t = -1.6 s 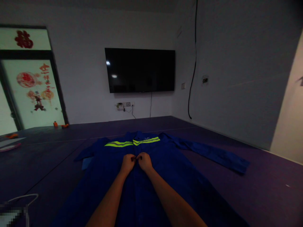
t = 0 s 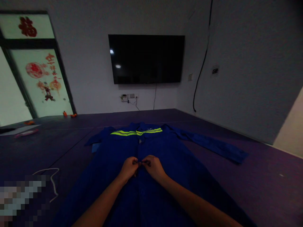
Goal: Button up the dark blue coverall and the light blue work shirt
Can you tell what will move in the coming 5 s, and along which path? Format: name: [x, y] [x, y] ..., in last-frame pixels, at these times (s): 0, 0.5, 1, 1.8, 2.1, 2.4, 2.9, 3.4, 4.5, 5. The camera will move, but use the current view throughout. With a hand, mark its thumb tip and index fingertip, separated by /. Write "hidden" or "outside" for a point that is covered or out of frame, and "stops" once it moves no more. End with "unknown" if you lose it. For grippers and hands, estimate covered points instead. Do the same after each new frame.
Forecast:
left hand: [140, 162]/[140, 163] [137, 163]/[140, 164] [138, 162]/[139, 165] [138, 164]/[141, 166] [140, 167]/[143, 164] [140, 167]/[142, 165] [140, 168]/[142, 164] [141, 168]/[143, 163] [142, 167]/[140, 169] [142, 168]/[140, 172]

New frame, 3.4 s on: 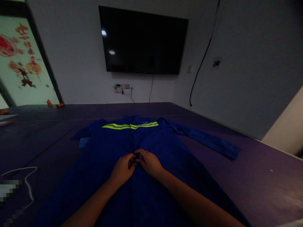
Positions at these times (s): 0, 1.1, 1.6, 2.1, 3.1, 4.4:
left hand: [135, 165]/[137, 160] [136, 164]/[134, 166] [137, 165]/[134, 169] [136, 165]/[135, 167] [135, 165]/[134, 168] [140, 200]/[132, 197]
right hand: [138, 161]/[135, 154] [138, 160]/[136, 158] [138, 159]/[137, 159] [139, 161]/[137, 159] [138, 159]/[137, 158] [138, 198]/[142, 194]

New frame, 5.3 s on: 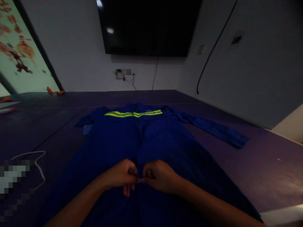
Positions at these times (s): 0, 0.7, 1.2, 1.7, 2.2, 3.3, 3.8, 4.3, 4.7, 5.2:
left hand: [142, 183]/[138, 183] [109, 137]/[102, 132] [101, 132]/[99, 133] [103, 127]/[101, 128] [136, 147]/[131, 153] [140, 160]/[136, 163] [145, 169]/[138, 168] [143, 165]/[138, 169] stops
right hand: [144, 182]/[144, 180] [172, 134]/[175, 128] [178, 130]/[176, 125] [176, 126]/[173, 123] [143, 148]/[144, 150] [142, 162]/[144, 163] [143, 163]/[142, 164] [146, 159]/[142, 158] [146, 162]/[140, 161] [147, 162]/[145, 164]

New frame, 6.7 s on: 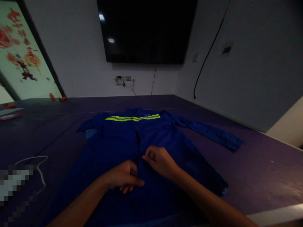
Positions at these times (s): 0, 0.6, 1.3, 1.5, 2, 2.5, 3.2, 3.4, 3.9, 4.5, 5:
left hand: [146, 186]/[135, 188] [143, 163]/[135, 170] [141, 177]/[133, 176] [141, 176]/[134, 176] [141, 175]/[134, 176] [146, 181]/[134, 182] [140, 180]/[134, 181] [140, 179]/[134, 180] [140, 184]/[132, 179] [141, 182]/[135, 181] [141, 182]/[134, 182]
right hand: [144, 160]/[145, 159] [138, 179]/[143, 173] [140, 177]/[141, 177] [141, 178]/[142, 177] [142, 176]/[143, 175] [143, 175]/[142, 177] [144, 180]/[138, 173] [143, 180]/[138, 173] [142, 177]/[141, 175] [144, 177]/[145, 176] [145, 178]/[145, 177]

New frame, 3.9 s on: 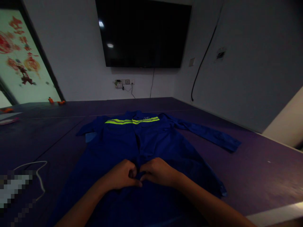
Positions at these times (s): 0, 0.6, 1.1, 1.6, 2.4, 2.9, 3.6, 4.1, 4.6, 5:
dark blue coverall with reflective stripe: [139, 153] [140, 153] [140, 154] [139, 155] [139, 157] [140, 161] [141, 164] [142, 172] [137, 154] [136, 151]
left hand: [141, 187]/[133, 182] [141, 185]/[135, 184] [141, 185]/[135, 185] [142, 193]/[134, 185] outside [107, 151]/[99, 147] [84, 174]/[82, 178] [91, 154]/[86, 153] [131, 132]/[135, 133] [132, 128]/[130, 128]
right hand: [142, 180]/[142, 178] [144, 180]/[145, 179] [145, 182]/[146, 180] [144, 178]/[146, 177] [150, 210]/[149, 208] [177, 141]/[182, 136] [186, 150]/[189, 152] [185, 147]/[186, 140] [139, 127]/[135, 126] [133, 128]/[135, 130]

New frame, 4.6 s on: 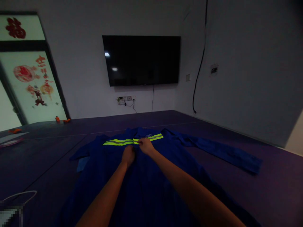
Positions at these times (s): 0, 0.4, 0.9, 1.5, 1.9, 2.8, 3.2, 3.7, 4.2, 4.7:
dark blue coverall with reflective stripe: [140, 178] [138, 173] [140, 174] [140, 172] stops
left hand: [132, 150]/[136, 152] [133, 145]/[131, 146] [136, 147]/[135, 144] [133, 145]/[136, 144] stops
right hand: [141, 144]/[136, 143] [135, 145]/[137, 148] [139, 146]/[137, 145] [138, 143]/[137, 141] [137, 143]/[136, 141] [136, 145]/[136, 145] [135, 144]/[136, 145] [138, 140]/[137, 143] [136, 142]/[135, 145] [136, 143]/[135, 145]

